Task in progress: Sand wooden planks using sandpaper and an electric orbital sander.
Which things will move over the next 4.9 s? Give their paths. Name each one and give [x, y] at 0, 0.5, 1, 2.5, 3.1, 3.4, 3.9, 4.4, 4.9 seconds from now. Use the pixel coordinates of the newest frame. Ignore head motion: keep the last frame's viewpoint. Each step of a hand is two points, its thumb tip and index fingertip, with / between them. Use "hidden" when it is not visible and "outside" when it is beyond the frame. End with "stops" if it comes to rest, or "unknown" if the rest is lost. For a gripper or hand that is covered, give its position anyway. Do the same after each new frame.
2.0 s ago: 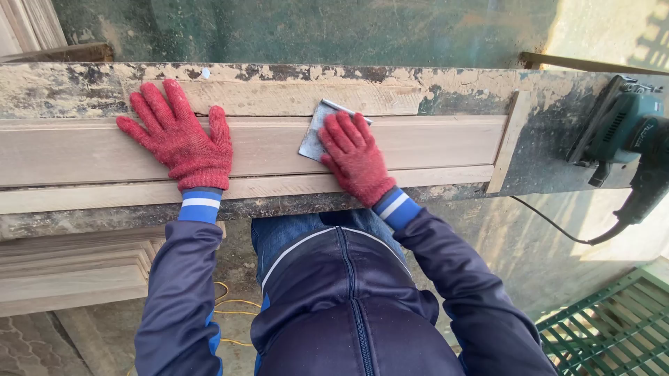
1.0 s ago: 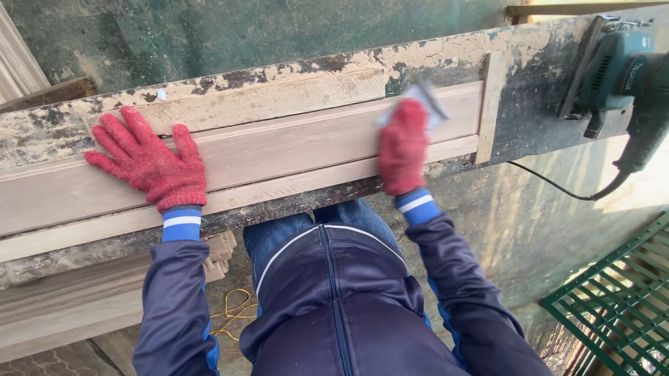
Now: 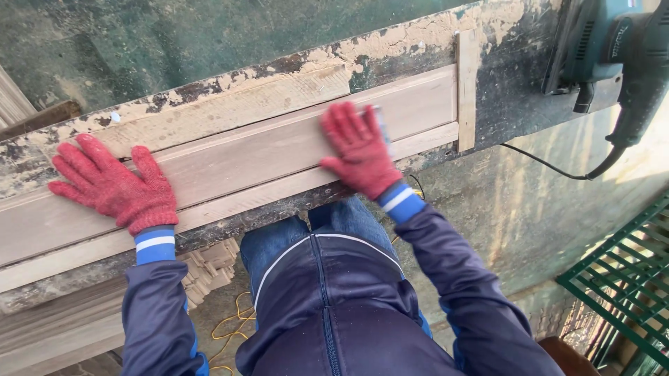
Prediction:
folded grey sandpaper: [374, 125] [405, 111] [439, 88] [228, 160] [60, 209] outside outside [12, 199] outside
left hand: [141, 145]/[83, 132] [141, 144]/[82, 131] [146, 141]/[88, 127] [111, 156]/[29, 158] outside outside outside outside outside
right hand: [315, 161]/[321, 116] [374, 132]/[403, 99] [421, 106]/[440, 74] [242, 187]/[216, 165] [78, 233]/[49, 215] outside [13, 255]/outside [13, 223]/[9, 189] outside

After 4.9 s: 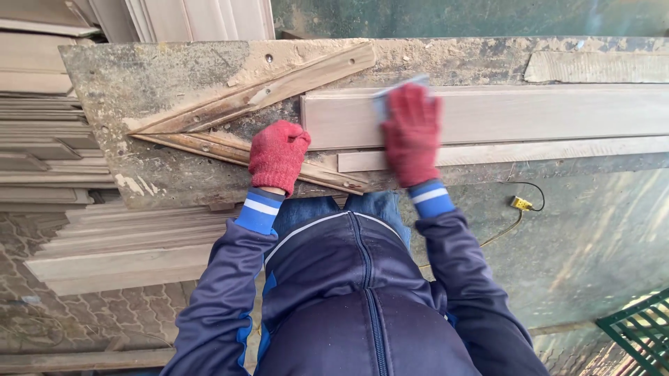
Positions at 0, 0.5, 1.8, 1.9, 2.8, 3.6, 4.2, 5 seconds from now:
folded grey sandpaper: [397, 98] [507, 127] [504, 130] [489, 131] [320, 126] [362, 127] [540, 124] [460, 124]
long pale wooden plank: [533, 112] [546, 109] [547, 127] [548, 131] [546, 130] [554, 129] [568, 126] [551, 126]
left hand: [307, 137]/[300, 131] [310, 117]/[296, 96] [347, 162]/[341, 130] [340, 145]/[348, 138] [244, 120]/[294, 117] [267, 132]/[338, 112] [319, 134]/[335, 116] [325, 131]/[315, 123]
right hand: [382, 120]/[388, 91] [494, 130]/[518, 104] [478, 149]/[501, 108] [457, 150]/[481, 112] [306, 169]/[303, 130] [343, 166]/[339, 122] [508, 140]/[532, 111] [435, 148]/[444, 120]

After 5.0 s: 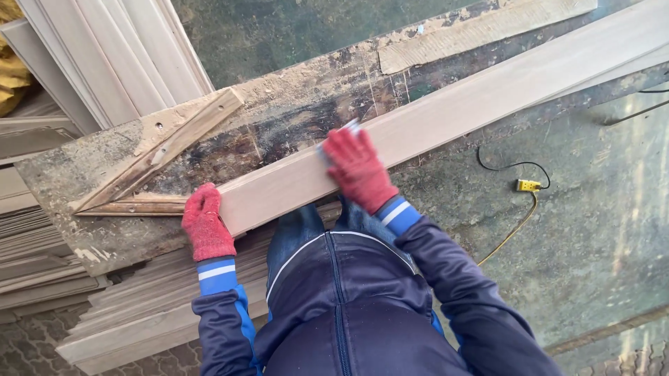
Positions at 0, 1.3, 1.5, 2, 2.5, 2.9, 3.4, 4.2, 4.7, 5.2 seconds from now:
folded grey sandpaper: [339, 141] [373, 139] [435, 106] [395, 151] [323, 179] [445, 127] [404, 143] [377, 149] [375, 134] [465, 81]
long pale wooden plank: [444, 113] [472, 116] [479, 108] [461, 116] [448, 125] [456, 113] [452, 115] [460, 109] [457, 113] [442, 120]
left hand: [216, 184]/[209, 180] [314, 159]/[288, 143] [312, 158]/[284, 143] [317, 166]/[294, 143] [296, 172]/[284, 149] [300, 175]/[288, 154] [318, 142]/[305, 124] [345, 131]/[327, 112] stops
right hand: [324, 169]/[321, 142] [354, 165]/[347, 142] [423, 123]/[417, 103] [396, 178]/[383, 158] [333, 206]/[313, 196] [433, 154]/[431, 133] [409, 170]/[396, 153] [384, 176]/[369, 157] [376, 159]/[363, 134] [449, 104]/[448, 81]

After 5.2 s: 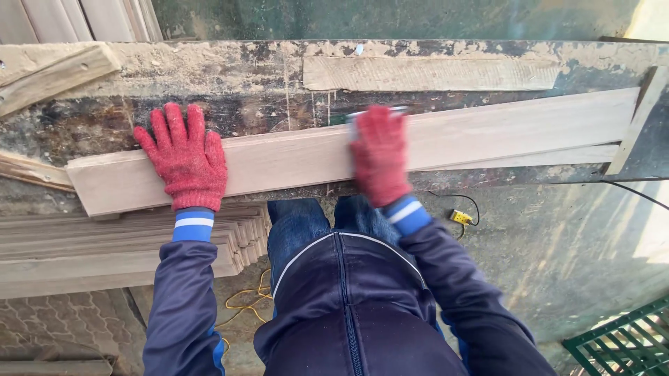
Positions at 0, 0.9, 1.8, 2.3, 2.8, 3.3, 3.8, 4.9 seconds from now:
folded grey sandpaper: [372, 121] [381, 123] [416, 120] [501, 108] [381, 138] [298, 156] [320, 158] [251, 164]
long pale wooden plank: [340, 154] [343, 152] [341, 152] [342, 144] [341, 147] [344, 147] [348, 147] [308, 169]
left hand: [217, 133]/[196, 108] [213, 132]/[187, 107] [214, 129]/[186, 102] [212, 125]/[187, 99] [212, 128]/[190, 101] [214, 128]/[193, 101] [211, 128]/[189, 103] [98, 151]/[54, 128]
right hand: [350, 140]/[354, 114] [363, 141]/[363, 120] [397, 134]/[402, 109] [487, 117]/[492, 96] [368, 163]/[365, 135] [298, 187]/[283, 165] [300, 181]/[296, 160] [245, 192]/[233, 174]

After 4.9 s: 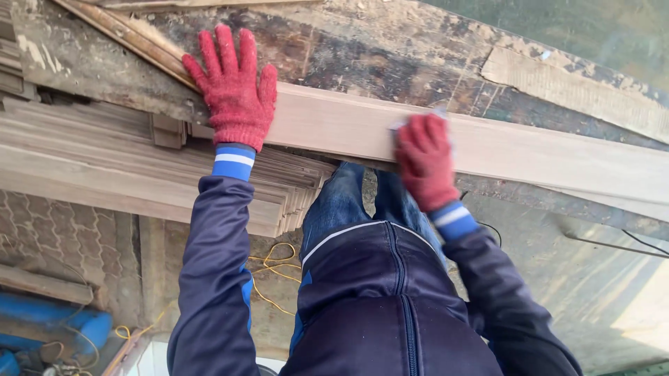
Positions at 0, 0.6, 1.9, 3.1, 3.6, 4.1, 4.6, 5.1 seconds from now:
folded grey sandpaper: [418, 127] [442, 115] [358, 116] [479, 146] [442, 126] [624, 169] [633, 169] [608, 165]
long pale wooden plank: [481, 148] [483, 146] [437, 126] [524, 146] [496, 140] [508, 137] stops
left hand: [273, 68]/[246, 31] [241, 64]/[197, 39] [229, 72]/[179, 38] [269, 60]/[228, 24] [269, 55]/[230, 18] [438, 70]/[435, 31] [513, 87]/[506, 51] [511, 91]/[500, 54]
right hand: [396, 153]/[397, 131] [413, 147]/[422, 111] [343, 158]/[344, 123] [458, 165]/[467, 138] [420, 157]/[422, 130] [594, 180]/[615, 158] [601, 186]/[622, 163] [584, 184]/[598, 160]

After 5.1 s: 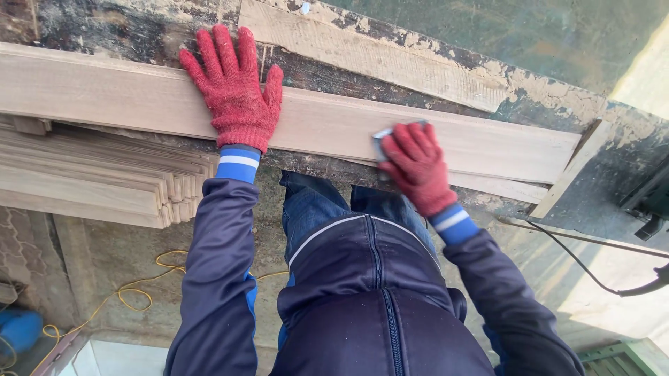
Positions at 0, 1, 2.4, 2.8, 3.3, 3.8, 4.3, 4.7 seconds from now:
folded grey sandpaper: [395, 142] [397, 122] [508, 149] [307, 113] [531, 155] [343, 107] [397, 140] [254, 112]
long pale wooden plank: [293, 118] [298, 118] [295, 119] [275, 121] [286, 116] [278, 116] [274, 134] [304, 118]
left hand: [279, 69]/[246, 28] [284, 70]/[251, 28] [280, 69]/[254, 32] [272, 70]/[242, 33] [274, 65]/[240, 27] [267, 70]/[232, 27] [171, 83]/[135, 34] [168, 74]/[129, 27]
right hand: [376, 164]/[384, 137] [376, 139]/[388, 110] [470, 173]/[485, 144] [296, 162]/[286, 123] [499, 160]/[522, 135] [325, 143]/[319, 111] [358, 155]/[385, 135] [240, 137]/[251, 113]

